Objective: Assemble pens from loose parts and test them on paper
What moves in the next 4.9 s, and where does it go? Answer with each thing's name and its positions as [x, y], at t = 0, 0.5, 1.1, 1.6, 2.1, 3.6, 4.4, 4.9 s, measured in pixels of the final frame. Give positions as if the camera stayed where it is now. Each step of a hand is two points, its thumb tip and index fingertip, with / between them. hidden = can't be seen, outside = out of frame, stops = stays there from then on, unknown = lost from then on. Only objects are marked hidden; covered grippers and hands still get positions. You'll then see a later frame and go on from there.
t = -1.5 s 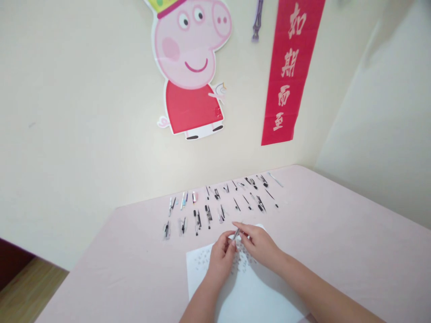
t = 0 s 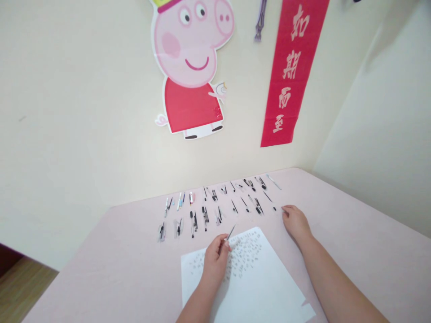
thin gray pen refill: [231, 232] [232, 232] [232, 237] [234, 238] [236, 238] [236, 239] [223, 227] [212, 230]
left hand: [229, 241]/[230, 238] [229, 242]/[229, 238] [228, 245]/[229, 243] [229, 247]/[231, 247] [230, 248]/[232, 247] [231, 248]/[234, 246] [224, 236]/[227, 242] [222, 236]/[224, 243]
right hand: [285, 212]/[280, 209] [286, 212]/[282, 208] [270, 209]/[267, 207] [250, 226]/[246, 224] [247, 227]/[242, 226] [245, 231]/[241, 232] [233, 245]/[237, 249] [235, 254]/[234, 253]

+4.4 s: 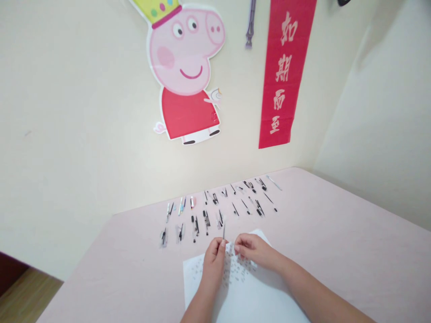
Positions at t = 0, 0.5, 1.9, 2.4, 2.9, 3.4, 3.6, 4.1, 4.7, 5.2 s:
clear pen barrel: [223, 244] [225, 246] [232, 251] [232, 251] [232, 251] [233, 251] [233, 251] [233, 252] [232, 253] [228, 246]
thin gray pen refill: [224, 231] [213, 234] [289, 199] stops
left hand: [224, 240]/[227, 246] [222, 239]/[225, 246] [234, 252]/[237, 248] [234, 252]/[237, 248] [234, 252]/[237, 248] [235, 253]/[238, 249] [235, 253]/[239, 249] [234, 254]/[239, 250] [235, 255]/[239, 251] [231, 245]/[232, 240]
right hand: [233, 249]/[237, 253] [236, 258]/[235, 257] [303, 212]/[302, 214] [304, 212]/[302, 211] [293, 207]/[290, 204] [271, 213]/[266, 206] [272, 214]/[268, 207] [275, 216]/[271, 213] [274, 215]/[276, 219] [248, 232]/[248, 235]

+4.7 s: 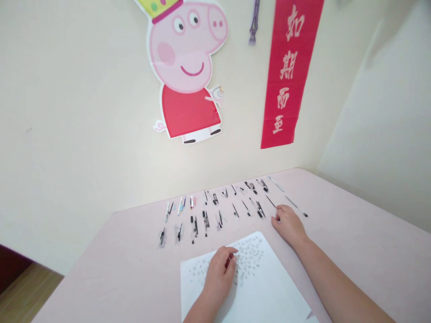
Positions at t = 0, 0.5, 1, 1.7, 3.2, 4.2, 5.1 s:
clear pen barrel: [231, 256] [226, 249] [221, 254] [225, 264] [208, 243] [213, 244] [208, 241]
black ink pen refill: [271, 202] [271, 202] [271, 202] [270, 200] [231, 251] [225, 249] [205, 242]
left hand: [233, 259]/[238, 254] [229, 248]/[231, 243] [217, 243]/[225, 249] [220, 244]/[228, 251] [205, 237]/[208, 236] [208, 239]/[212, 237] [210, 240]/[213, 236]
right hand: [275, 217]/[277, 222] [248, 235]/[247, 238] [248, 220]/[249, 223] [270, 201]/[273, 202] [231, 255]/[235, 256] [233, 255]/[235, 253] [239, 248]/[241, 245]

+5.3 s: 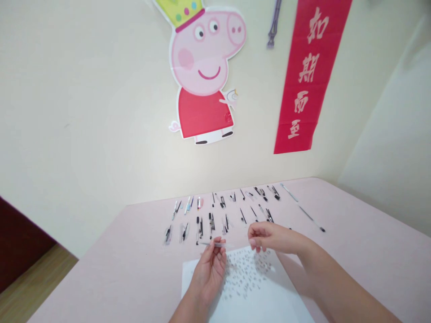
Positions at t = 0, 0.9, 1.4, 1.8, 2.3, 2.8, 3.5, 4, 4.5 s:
small black pen end cap: [290, 228] hidden hidden [286, 229] [243, 240] [237, 242] [235, 241] stops
right hand: [249, 243]/[253, 243] [292, 225]/[289, 223] [293, 234]/[284, 231] [290, 231]/[285, 228] [243, 245]/[243, 242] [241, 246]/[237, 239] [237, 246]/[237, 242] [236, 245]/[237, 245] [236, 243]/[235, 246]

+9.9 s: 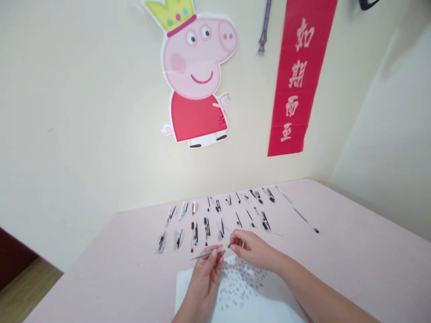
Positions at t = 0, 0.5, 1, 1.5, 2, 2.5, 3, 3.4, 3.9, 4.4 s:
clear pen barrel: [211, 253] [211, 254] [211, 253] [211, 254] [211, 253] [211, 253] [211, 253] [211, 253] [213, 253] [230, 276]
small black pen end cap: [230, 246] [229, 246] [229, 247] [230, 246] [229, 247] [229, 248] [229, 247] [230, 248] [225, 263] [234, 300]
left hand: [217, 252]/[215, 247] [217, 252]/[216, 247] [218, 252]/[217, 248] [218, 252]/[217, 248] [218, 252]/[217, 248] [218, 252]/[217, 248] [218, 252]/[217, 247] [218, 252]/[217, 247] [216, 248]/[218, 254] [232, 262]/[235, 278]
right hand: [233, 246]/[233, 249] [232, 245]/[233, 249] [231, 244]/[234, 250] [231, 243]/[236, 253] [231, 243]/[236, 254] [230, 245]/[234, 252] [230, 245]/[234, 253] [229, 246]/[234, 255] [230, 246]/[223, 243] [232, 255]/[216, 247]

